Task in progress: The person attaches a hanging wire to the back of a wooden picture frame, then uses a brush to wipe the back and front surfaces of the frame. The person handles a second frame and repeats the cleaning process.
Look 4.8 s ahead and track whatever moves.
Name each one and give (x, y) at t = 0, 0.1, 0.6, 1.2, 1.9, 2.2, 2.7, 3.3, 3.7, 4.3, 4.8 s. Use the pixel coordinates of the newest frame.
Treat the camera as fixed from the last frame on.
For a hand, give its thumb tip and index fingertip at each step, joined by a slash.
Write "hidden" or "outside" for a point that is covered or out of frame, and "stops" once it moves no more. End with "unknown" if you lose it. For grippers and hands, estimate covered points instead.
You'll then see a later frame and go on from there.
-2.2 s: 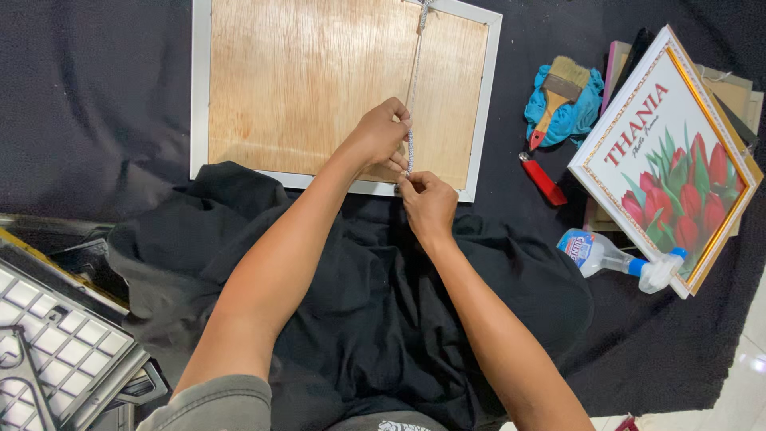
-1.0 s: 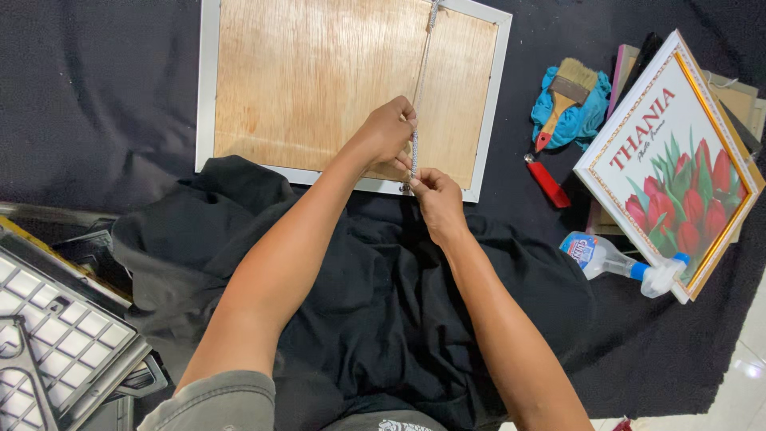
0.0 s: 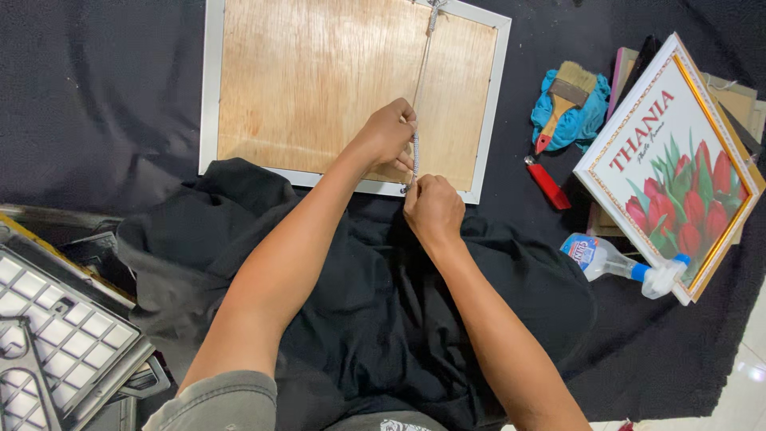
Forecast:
left hand: (415, 123)/(414, 125) (415, 122)/(414, 124) (416, 123)/(413, 123) (415, 125)/(413, 128) (409, 122)/(409, 126) (412, 123)/(411, 127) (413, 123)/(411, 127) (416, 117)/(413, 121) (414, 115)/(413, 123) (409, 111)/(407, 118) (390, 160)/(390, 156)
right hand: (414, 181)/(420, 189) (412, 181)/(416, 183) (399, 185)/(410, 185) (409, 182)/(417, 190) (416, 161)/(420, 166) (406, 161)/(410, 163) (414, 149)/(416, 140) (416, 129)/(411, 130) (416, 128)/(408, 131) (408, 142)/(403, 148) (410, 147)/(404, 154)

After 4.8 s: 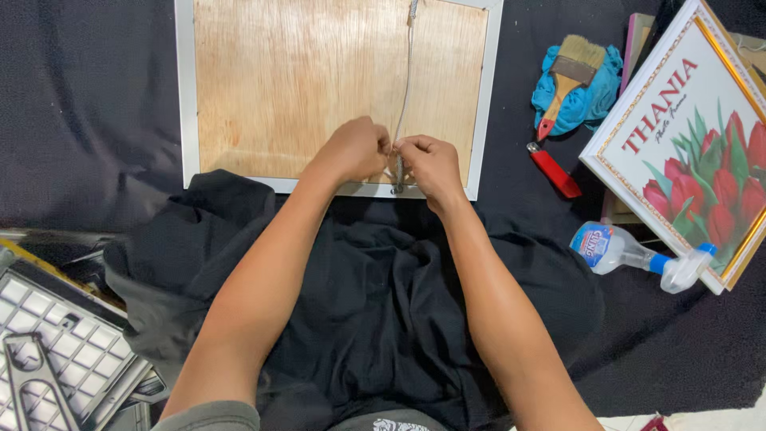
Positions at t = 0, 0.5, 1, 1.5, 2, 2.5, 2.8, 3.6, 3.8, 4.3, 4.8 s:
grey hanging cord: (403, 103) (412, 111) (419, 108) (418, 111) (418, 107) (425, 104) (433, 104) (434, 118) (442, 125) (460, 127) (440, 117)
left hand: (381, 158)/(381, 153) (383, 177)/(376, 170) (372, 189)/(367, 189) (397, 151)/(392, 142) (396, 144)/(396, 138) (399, 142)/(397, 144) (401, 155)/(397, 159) (405, 200)/(383, 195) (389, 193)/(378, 194) (382, 207)/(373, 206) (408, 162)/(405, 150)
right hand: (400, 144)/(394, 151) (395, 142)/(391, 148) (397, 139)/(393, 143) (402, 137)/(395, 134) (402, 129)/(396, 132) (403, 130)/(396, 133) (406, 127)/(401, 131) (407, 118)/(400, 124) (416, 116)/(405, 132) (434, 103)/(424, 120) (415, 112)/(398, 109)

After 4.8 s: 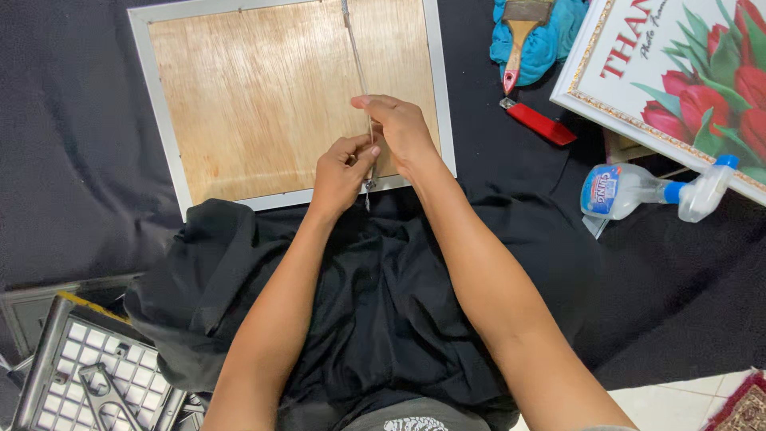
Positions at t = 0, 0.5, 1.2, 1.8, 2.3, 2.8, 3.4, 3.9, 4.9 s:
white picture frame with plywood back: (294, 97) (294, 97) (294, 97) (294, 97) (307, 97) (307, 95) (304, 97) (304, 93) (326, 85)
grey hanging cord: (364, 98) (377, 94) (365, 98) (340, 115) stops
left hand: (376, 151)/(373, 140) (379, 151)/(373, 152) (389, 157)/(385, 144) (316, 126)/(308, 128) (165, 153)/(149, 158) (198, 160)/(181, 172) (180, 142)/(161, 165) (187, 139)/(186, 168) (218, 159)/(206, 159)
right hand: (367, 101)/(354, 103) (377, 89)/(371, 105) (375, 90)/(365, 103) (410, 107)/(426, 96) (433, 105)/(460, 97) (435, 116)/(451, 127) (442, 109)/(445, 123) (436, 109)/(452, 120) (502, 47)/(525, 48)

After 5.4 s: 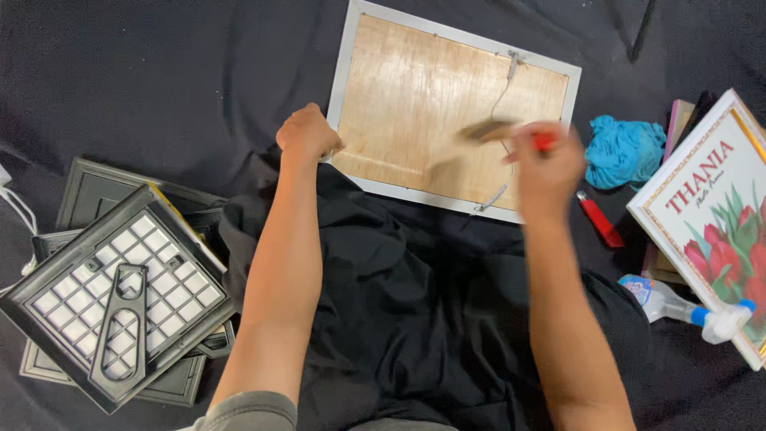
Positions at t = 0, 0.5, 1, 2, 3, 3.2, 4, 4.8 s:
paintbrush with red-tipped wooden handle: (509, 133) (372, 125) (435, 4) (578, 78) (375, 168) (491, 176) (468, 165) (505, 63)
left hand: (340, 146)/(316, 124) (337, 133)/(327, 124) (336, 139)/(323, 129) (341, 140)/(313, 139) (348, 131)/(313, 108) (348, 132)/(315, 108) (349, 133)/(312, 106) (350, 135)/(317, 113)
right hand: (515, 133)/(522, 133) (378, 123)/(375, 123) (434, 6)/outside (574, 78)/(575, 72) (373, 170)/(376, 160) (485, 168)/(489, 165) (464, 171)/(459, 157) (502, 57)/(504, 57)

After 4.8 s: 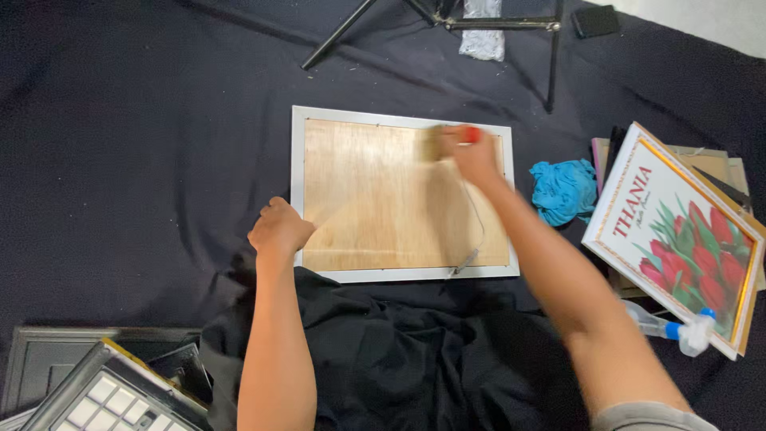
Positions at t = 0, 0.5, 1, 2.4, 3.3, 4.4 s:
white picture frame with plywood back: (405, 195) (408, 199) (412, 202) (249, 183) (97, 134) (135, 147)
paintbrush with red-tipped wooden handle: (445, 140) (540, 251) (541, 261) stops
left hand: (315, 226)/(277, 210) (321, 224)/(276, 209) (327, 229)/(280, 222) (133, 255)/(128, 277) (71, 256)/(83, 273) (413, 225)/(408, 206)
right hand: (441, 133)/(442, 131) (529, 236)/(544, 224) (489, 229)/(508, 231) (408, 149)/(417, 155) (222, 47)/(244, 45) (569, 282)/(572, 262)

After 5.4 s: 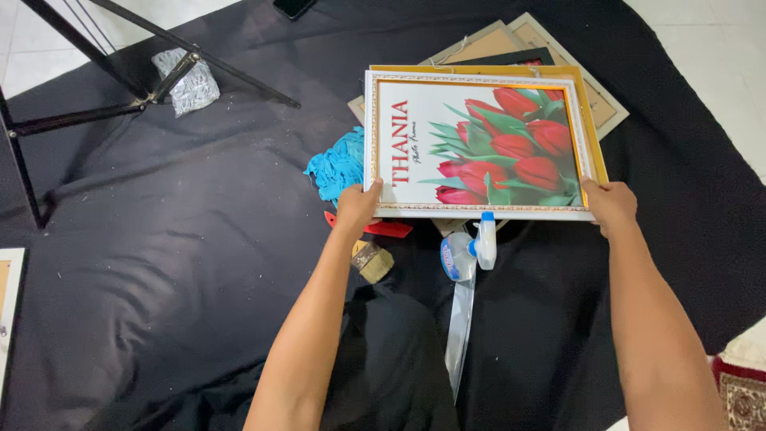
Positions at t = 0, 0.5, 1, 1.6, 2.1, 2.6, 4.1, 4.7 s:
paintbrush with red-tipped wooden handle: (363, 251) (363, 251) (363, 251) (363, 251) (363, 251) (363, 251) (348, 257) (310, 256)
white THANIA frame with tulip print: (476, 145) (481, 144) (474, 106) (199, 235) (192, 270) (193, 270) (193, 284) (193, 284)
left hand: (381, 178)/(378, 195) (381, 167)/(367, 189) (352, 163)/(350, 175) (90, 359)/(111, 367) (91, 370)/(107, 376) (100, 364)/(114, 380) (299, 382)/(279, 375) (288, 387)/(292, 379)
right hand: (581, 177)/(590, 194) (582, 169)/(599, 191) (590, 134)/(596, 162) (314, 185)/(346, 202) (295, 219)/(326, 220) (289, 225)/(321, 234) (348, 268)/(354, 243) (306, 266)/(321, 246)

